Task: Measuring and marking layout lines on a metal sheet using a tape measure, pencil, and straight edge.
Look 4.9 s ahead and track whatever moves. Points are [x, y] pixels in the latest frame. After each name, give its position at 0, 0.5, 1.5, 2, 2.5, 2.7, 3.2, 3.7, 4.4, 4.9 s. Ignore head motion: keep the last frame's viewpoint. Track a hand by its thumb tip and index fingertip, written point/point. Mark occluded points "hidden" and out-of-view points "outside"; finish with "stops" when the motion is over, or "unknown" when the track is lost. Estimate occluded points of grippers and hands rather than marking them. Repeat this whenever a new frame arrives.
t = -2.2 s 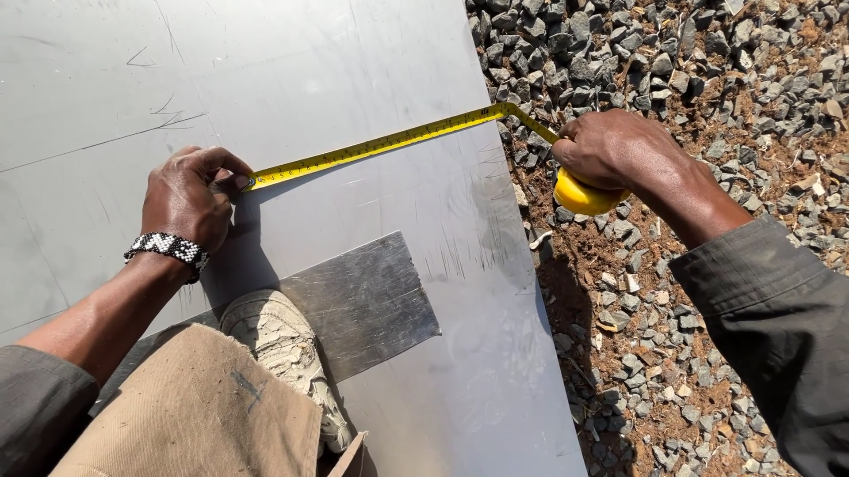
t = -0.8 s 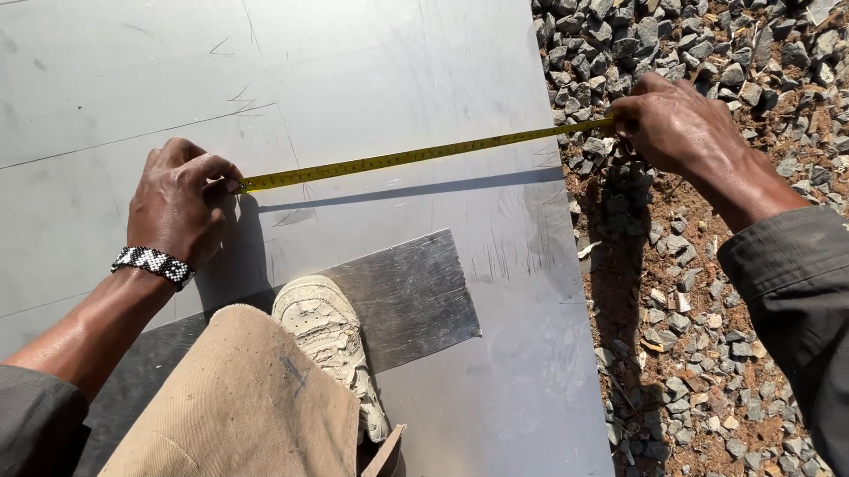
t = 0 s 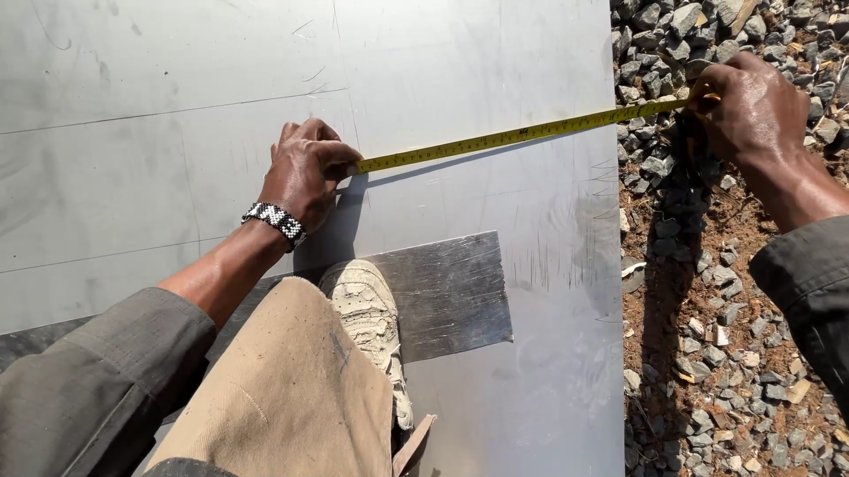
orange pencil: hidden hidden hidden [514, 182] [402, 168] [382, 161] [389, 168] [373, 166] stops
left hand: [338, 172]/[362, 165] [330, 155]/[362, 150] [329, 158]/[359, 154] [340, 156]/[355, 159] [340, 152]/[352, 160] [335, 150]/[350, 160] [330, 154]/[348, 161] [328, 158]/[347, 159] stops
right hand: [691, 109]/[694, 91] [699, 110]/[706, 87] [712, 125]/[696, 98] [558, 135]/[501, 161] [395, 152]/[377, 173] [383, 165]/[390, 151] [380, 154]/[365, 152] [363, 161]/[359, 157] stops

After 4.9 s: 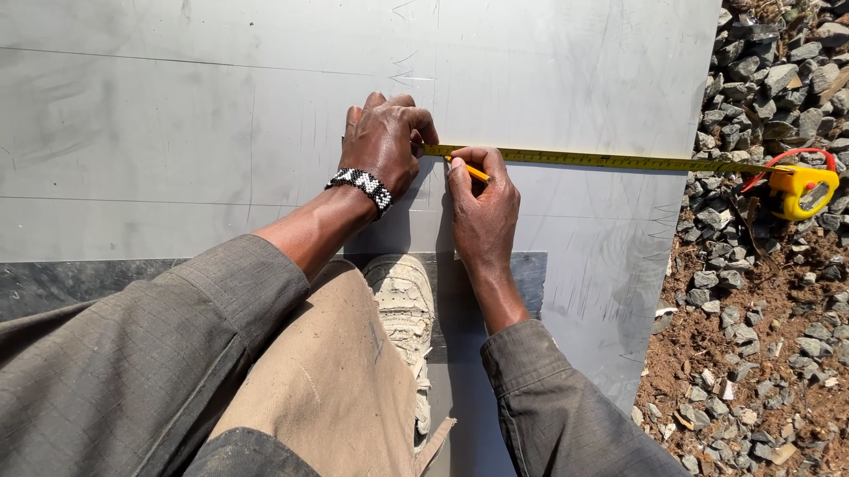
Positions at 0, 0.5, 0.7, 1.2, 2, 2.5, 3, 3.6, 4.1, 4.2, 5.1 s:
yellow tape measure: [617, 162] [615, 162] [617, 161] [616, 162] [564, 154] [571, 160] [574, 158] [629, 161] stops
orange pencil: [470, 170] [474, 166] [479, 163] [474, 165] [603, 142] [610, 147] [611, 149] [580, 169] [569, 174] [569, 171] [570, 166]
left hand: [409, 147]/[429, 151] [408, 148]/[429, 152] [407, 148]/[428, 151] [407, 147]/[429, 151] [406, 147]/[438, 153] [410, 152]/[447, 152] stops
right hand: [459, 161]/[456, 154] [456, 162]/[443, 173] [464, 158]/[453, 150] [458, 159]/[450, 152] [575, 161]/[577, 143] [591, 157]/[582, 151] [595, 160]/[587, 147] [567, 162]/[543, 167] [554, 164]/[543, 165] stops

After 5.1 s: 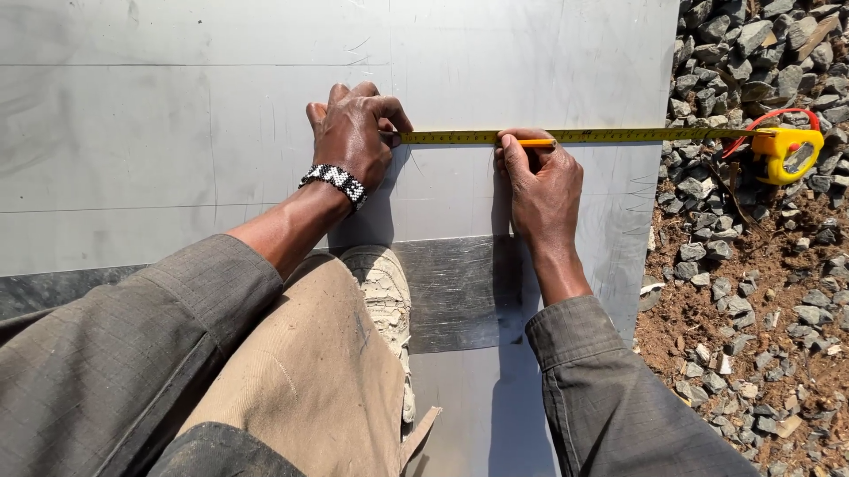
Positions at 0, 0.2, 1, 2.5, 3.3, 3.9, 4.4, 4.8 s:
orange pencil: [529, 143] [518, 142] [543, 149] [572, 135] [561, 147] [557, 147] [557, 149] [560, 154]
right hand: [508, 138]/[498, 141] [512, 159]/[516, 175] [532, 140]/[519, 143] [555, 134]/[542, 133] [546, 139]/[534, 139] [542, 138]/[530, 138] [541, 141]/[529, 141] [541, 151]/[524, 160]

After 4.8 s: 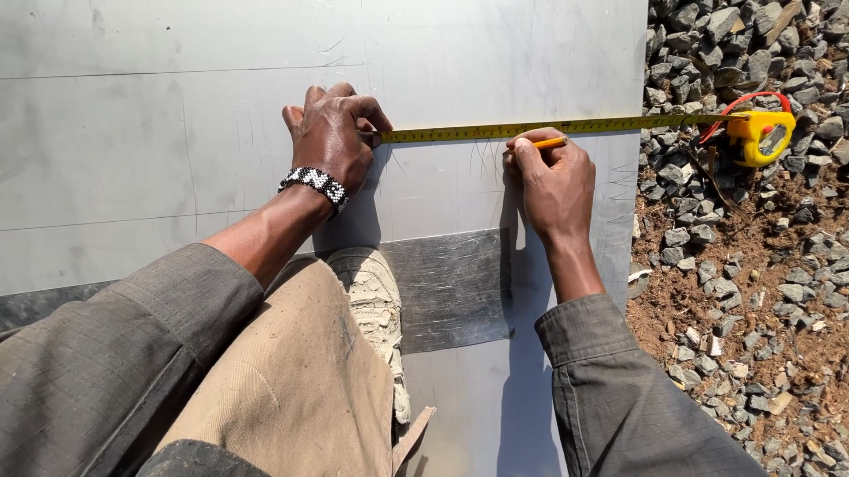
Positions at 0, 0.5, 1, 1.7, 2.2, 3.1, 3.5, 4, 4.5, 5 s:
orange pencil: [540, 144] [537, 138] [644, 137] [629, 131] [628, 131] [630, 123] [624, 120] [644, 121] [638, 131] [638, 133]
left hand: [343, 150]/[389, 135] [343, 150]/[390, 135] [379, 131]/[389, 133] stops
right hand: [521, 143]/[505, 153] [516, 130]/[506, 127] [620, 125]/[611, 123] [611, 119]/[599, 119] [610, 120]/[600, 119] [609, 117]/[595, 116] [609, 135]/[601, 140] [621, 114]/[608, 112] stops

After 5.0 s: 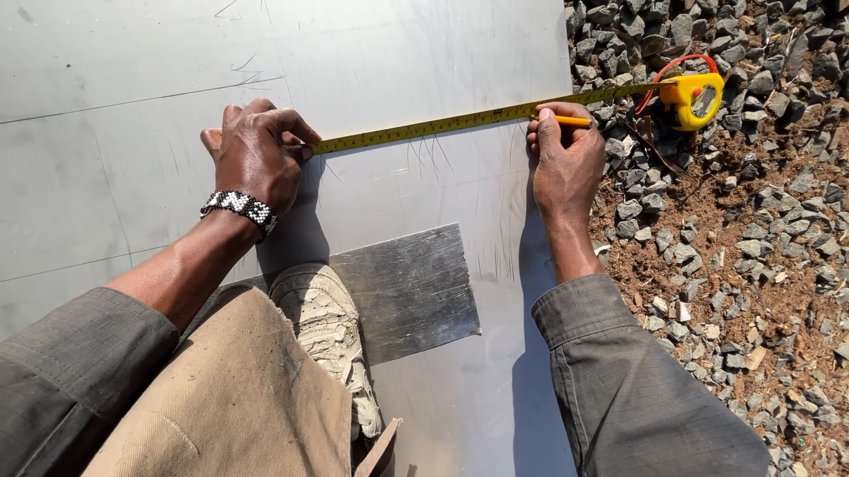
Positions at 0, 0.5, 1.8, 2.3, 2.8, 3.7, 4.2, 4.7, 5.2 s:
yellow tape measure: [504, 114] [506, 117] [484, 89] outside outside hidden outside outside outside
orange pencil: [562, 121] [573, 120] [561, 263] [538, 277] [531, 272] outside outside outside outside
left hand: [309, 147]/[317, 148] [311, 147]/[320, 150] [278, 109]/[313, 99] outside outside unknown
right hand: [543, 110]/[534, 109] [547, 120]/[536, 121] [549, 265]/[543, 247] [520, 268]/[524, 255] [519, 275]/[525, 260] outside outside outside outside

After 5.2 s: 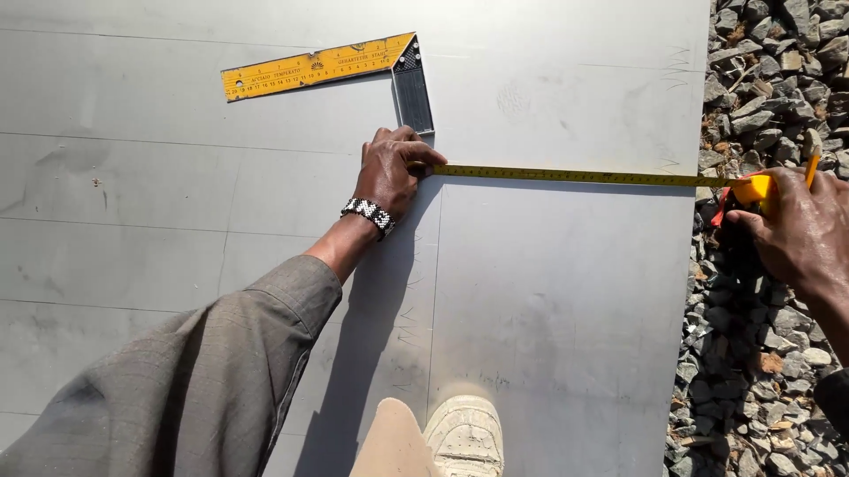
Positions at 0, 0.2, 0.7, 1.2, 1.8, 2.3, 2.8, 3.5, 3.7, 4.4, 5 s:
orange pencil: [812, 168] [818, 169] [680, 172] [509, 177] [483, 172] [493, 176] [479, 170] [553, 181] stops
left hand: [414, 169]/[445, 162] [414, 168]/[448, 163] [411, 169]/[449, 163] [437, 160]/[446, 162] [435, 162]/[444, 164] [436, 163]/[445, 165] [436, 162]/[445, 164] [438, 161]/[446, 164] [416, 165]/[452, 161] [419, 168]/[454, 162] [423, 166]/[454, 162]
right hand: [724, 212]/[767, 176] [729, 213]/[772, 178] [732, 218]/[780, 166] [502, 165]/[488, 172] [468, 162]/[459, 163] [477, 166]/[463, 174] [463, 162]/[456, 168] [549, 168]/[528, 172] stops

